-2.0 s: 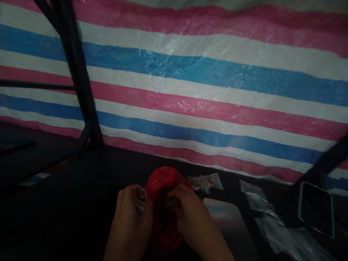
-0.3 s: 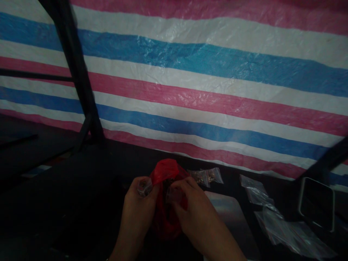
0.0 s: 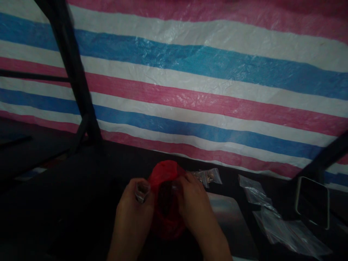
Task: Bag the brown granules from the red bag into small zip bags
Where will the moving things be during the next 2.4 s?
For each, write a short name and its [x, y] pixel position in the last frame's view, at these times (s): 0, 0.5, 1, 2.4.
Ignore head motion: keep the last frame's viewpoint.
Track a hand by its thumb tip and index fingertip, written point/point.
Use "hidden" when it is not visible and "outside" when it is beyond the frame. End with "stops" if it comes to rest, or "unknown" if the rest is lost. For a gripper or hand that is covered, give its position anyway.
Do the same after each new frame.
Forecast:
small clear scoop cup: [176, 188] [173, 189] [160, 187] hidden
small clear zip bag: [142, 191] [141, 190] [154, 195] [222, 221]
left hand: [152, 190]/[149, 187] [152, 184]/[148, 180] [161, 187]/[161, 184] [205, 225]/[204, 199]
right hand: [183, 191]/[173, 183] [178, 193]/[169, 185] [170, 190]/[149, 185] [234, 202]/[231, 213]

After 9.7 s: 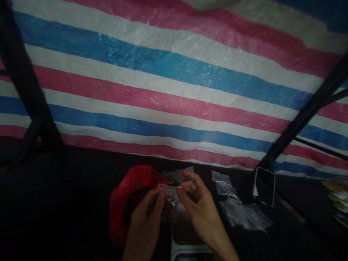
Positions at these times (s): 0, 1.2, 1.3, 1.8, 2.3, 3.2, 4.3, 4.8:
red plastic bag of brown granules: [133, 202] [133, 202] [133, 202] [133, 202] [133, 202] [133, 202] [126, 201] [118, 205]
small clear zip bag: [170, 202] [169, 203] [173, 202] [195, 180] stops
small clear zip bag: hidden hidden hidden hidden [221, 188] [180, 222] [94, 200] [98, 196]
left hand: [168, 191]/[168, 196] [166, 195]/[166, 197] [169, 197]/[171, 196] [152, 197]/[156, 188] [156, 208]/[163, 202] [186, 242]/[181, 205] [101, 201]/[98, 199] [108, 195]/[103, 195]
right hand: [176, 189]/[181, 173] [166, 196]/[168, 178] [172, 193]/[174, 179] [200, 159]/[203, 156] [215, 189]/[218, 182] [189, 230]/[186, 220] [168, 205]/[161, 198] [129, 208]/[124, 198]

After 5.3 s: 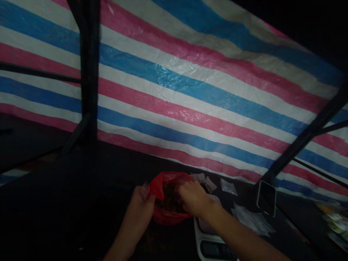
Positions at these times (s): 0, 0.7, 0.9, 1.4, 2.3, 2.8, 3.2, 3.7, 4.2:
small clear scoop cup: hidden [173, 190] [177, 185] [189, 184] [179, 176] [169, 186] [167, 192] [169, 179] [167, 181]
small clear zip bag: [145, 191] [139, 186] [154, 193] [177, 192] [158, 180] [149, 189] [148, 190] [156, 187] [158, 191]
left hand: [152, 191]/[151, 189] [153, 182]/[141, 179] [164, 188]/[153, 174] [180, 192]/[178, 179] [165, 178]/[159, 170] [159, 178]/[158, 181] [154, 175]/[154, 179] [157, 189]/[159, 177] [157, 191]/[157, 177]
right hand: [183, 198]/[176, 193] [173, 198]/[168, 190] [176, 192]/[172, 185] [190, 193]/[183, 182] [183, 182]/[172, 175] [175, 190]/[168, 184] [168, 196]/[162, 190] [174, 186]/[166, 174] [175, 188]/[159, 177]

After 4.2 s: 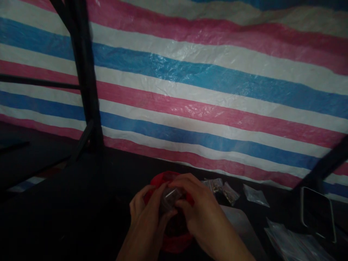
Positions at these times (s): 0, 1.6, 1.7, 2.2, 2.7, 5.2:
small clear scoop cup: [173, 196] [182, 193] [176, 193] [172, 204] [181, 190] [195, 205]
small clear zip bag: [166, 204] [150, 194] [153, 196] [146, 195] [159, 197] [157, 216]
left hand: [164, 205]/[164, 186] [158, 186]/[150, 182] [162, 185]/[156, 185] [149, 181]/[147, 185] [166, 197]/[158, 187] [173, 208]/[155, 196]
right hand: [185, 204]/[163, 191] [192, 199]/[180, 185] [189, 200]/[177, 187] [181, 213]/[168, 202] [186, 201]/[181, 190] [203, 214]/[189, 204]

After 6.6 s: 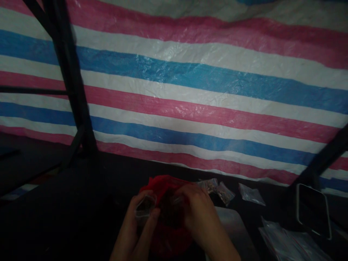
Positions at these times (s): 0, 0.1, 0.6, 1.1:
small clear scoop cup: [178, 201] [177, 198] [164, 211] [169, 208]
small clear zip bag: [145, 207] [138, 209] [134, 210] [149, 205]
left hand: [154, 206]/[151, 194] [150, 203]/[146, 195] [150, 198]/[146, 198] [154, 205]/[146, 191]
right hand: [188, 205]/[173, 197] [189, 205]/[174, 196] [176, 215]/[165, 205] [176, 208]/[168, 193]

